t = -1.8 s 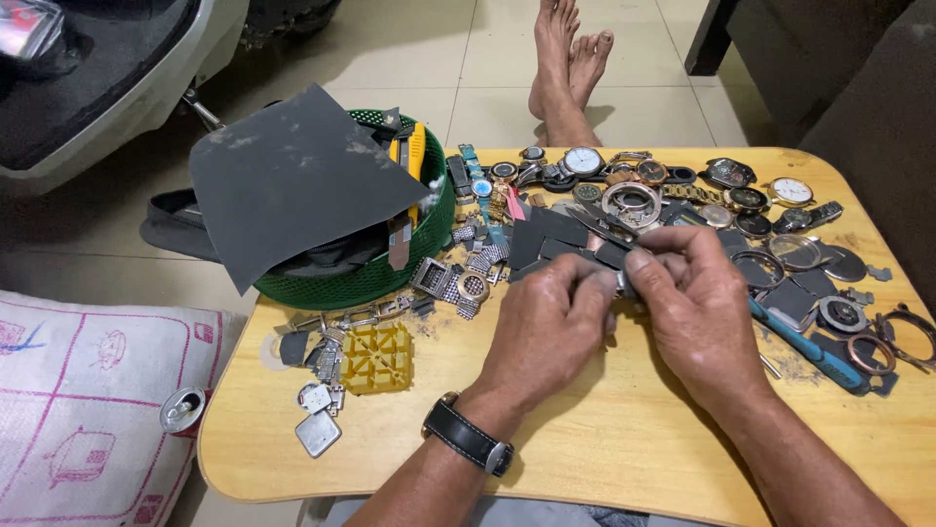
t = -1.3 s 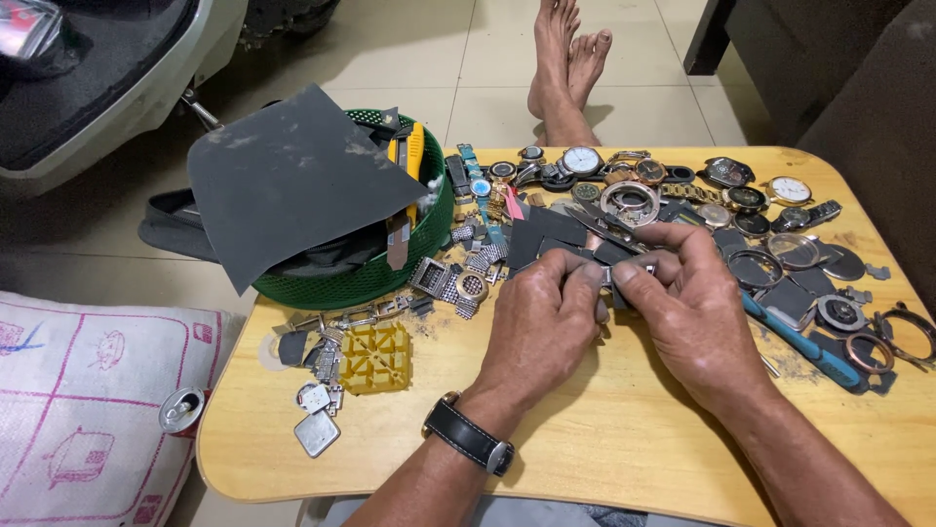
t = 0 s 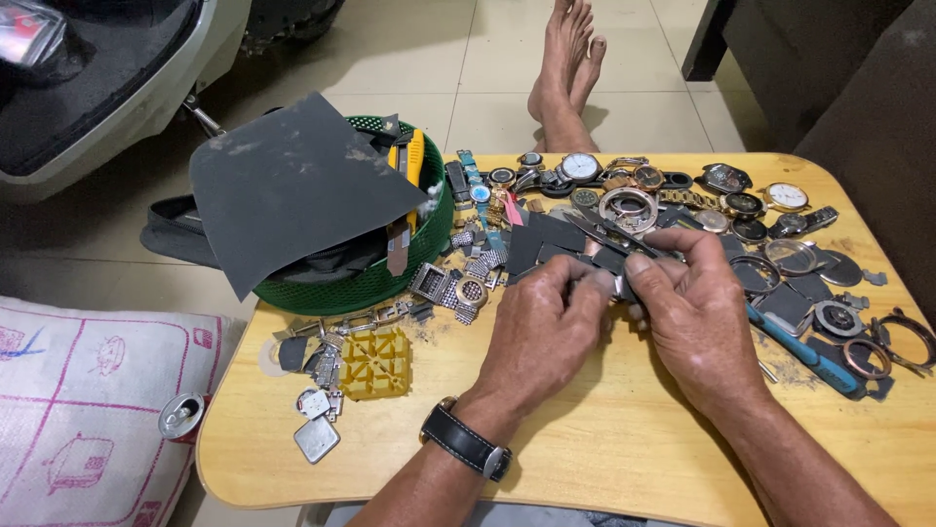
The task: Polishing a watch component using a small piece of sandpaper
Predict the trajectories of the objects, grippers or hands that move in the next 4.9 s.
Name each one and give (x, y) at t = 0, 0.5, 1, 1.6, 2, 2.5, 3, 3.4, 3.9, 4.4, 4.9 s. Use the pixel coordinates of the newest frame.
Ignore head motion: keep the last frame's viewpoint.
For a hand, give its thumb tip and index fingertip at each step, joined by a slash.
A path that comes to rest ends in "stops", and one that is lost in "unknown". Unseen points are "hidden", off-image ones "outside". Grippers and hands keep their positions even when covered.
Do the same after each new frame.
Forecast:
small silver watch clasp: (617, 285) (607, 281) (603, 273) (611, 281) (613, 282) (609, 273) (627, 288) (616, 285) (621, 289) (626, 287) (615, 281)
left hand: (601, 284)/(604, 300) (589, 280)/(600, 292) (583, 270)/(594, 278) (601, 285)/(617, 301) (606, 290)/(615, 301) (602, 281)/(612, 293) (615, 294)/(629, 307) (607, 290)/(624, 303) (610, 293)/(628, 304) (614, 295)/(634, 303) (605, 285)/(620, 302)
right hand: (636, 269)/(649, 240) (627, 279)/(639, 250) (634, 267)/(642, 264) (626, 272)/(637, 250) (626, 264)/(640, 245) (625, 269)/(634, 237) (644, 251)/(659, 237) (638, 259)/(649, 240) (646, 255)/(656, 238) (634, 249)/(645, 237) (632, 257)/(651, 234)

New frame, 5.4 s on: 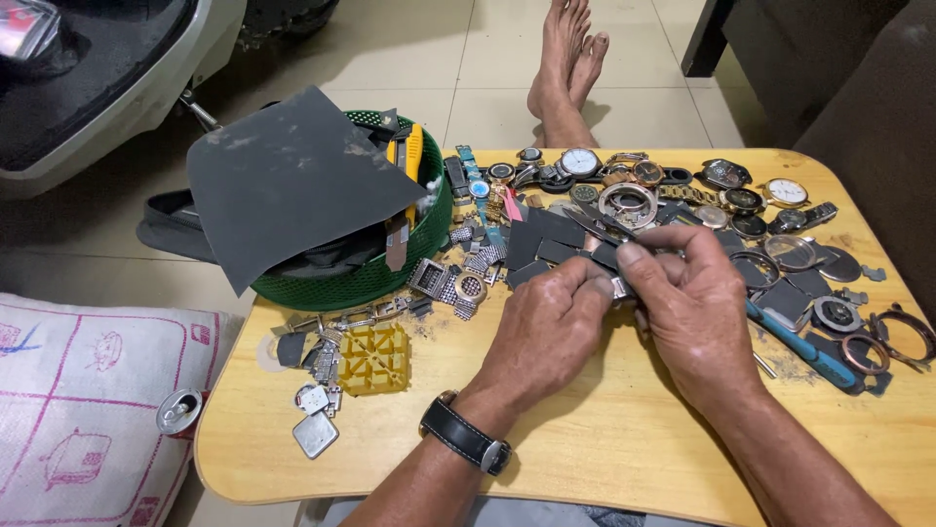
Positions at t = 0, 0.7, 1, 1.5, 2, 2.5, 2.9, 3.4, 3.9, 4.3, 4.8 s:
right hand: (630, 253)/(648, 237) (621, 268)/(640, 246) (615, 266)/(635, 245) (626, 256)/(637, 253) (625, 261)/(633, 245) (639, 248)/(649, 239) (642, 248)/(649, 240) (628, 282)/(629, 248) (628, 270)/(637, 250) (623, 276)/(627, 268) (624, 267)/(627, 255)

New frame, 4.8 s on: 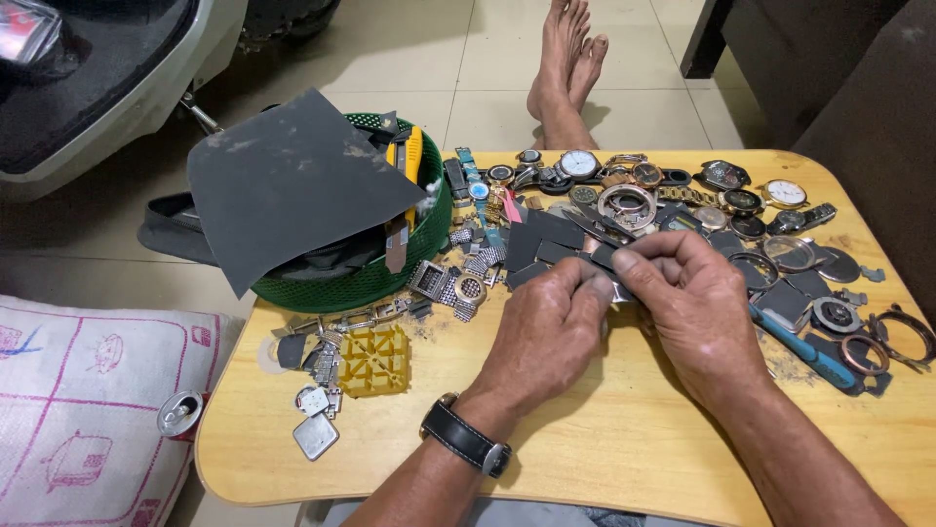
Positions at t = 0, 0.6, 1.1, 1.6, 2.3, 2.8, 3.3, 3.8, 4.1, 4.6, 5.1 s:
right hand: (625, 267)/(629, 255) (625, 266)/(625, 257) (624, 276)/(610, 262) (624, 277)/(632, 245) (633, 265)/(638, 248) (632, 261)/(638, 251) (638, 258)/(646, 237) (623, 265)/(639, 241) (626, 264)/(644, 240) (634, 256)/(648, 243) (625, 268)/(644, 234)

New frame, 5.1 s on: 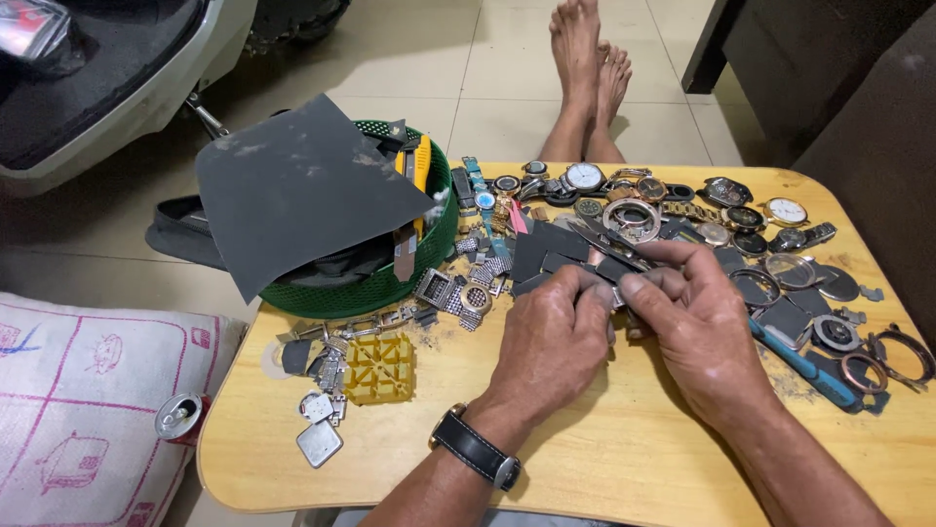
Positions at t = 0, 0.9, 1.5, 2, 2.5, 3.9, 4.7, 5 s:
right hand: (630, 282)/(648, 247) (629, 293)/(631, 266) (628, 290)/(623, 273) (639, 281)/(646, 263) (632, 289)/(634, 262) (636, 287)/(636, 261) (632, 292)/(639, 247) (629, 296)/(638, 247)

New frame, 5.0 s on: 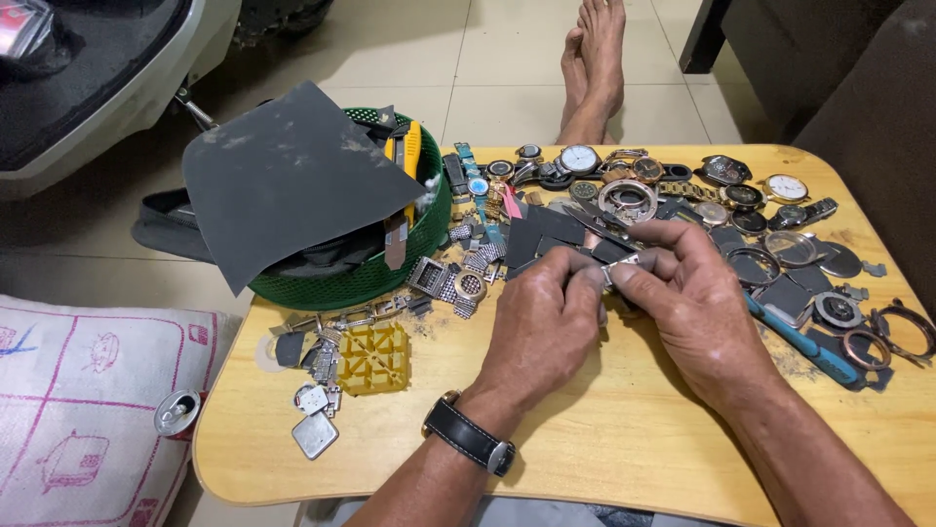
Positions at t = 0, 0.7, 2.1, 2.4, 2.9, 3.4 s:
small dark sandpaper piece: (620, 294) (626, 292) (622, 286) (631, 295) (639, 291) (620, 291)
left hand: (595, 278)/(601, 289) (602, 283)/(606, 296) (597, 278)/(606, 292) (619, 278)/(613, 292) (602, 289)/(614, 291) (598, 278)/(604, 283)
right hand: (623, 280)/(632, 231) (629, 274)/(640, 237) (629, 273)/(640, 234) (636, 269)/(638, 237) (636, 259)/(647, 241) (626, 276)/(631, 246)

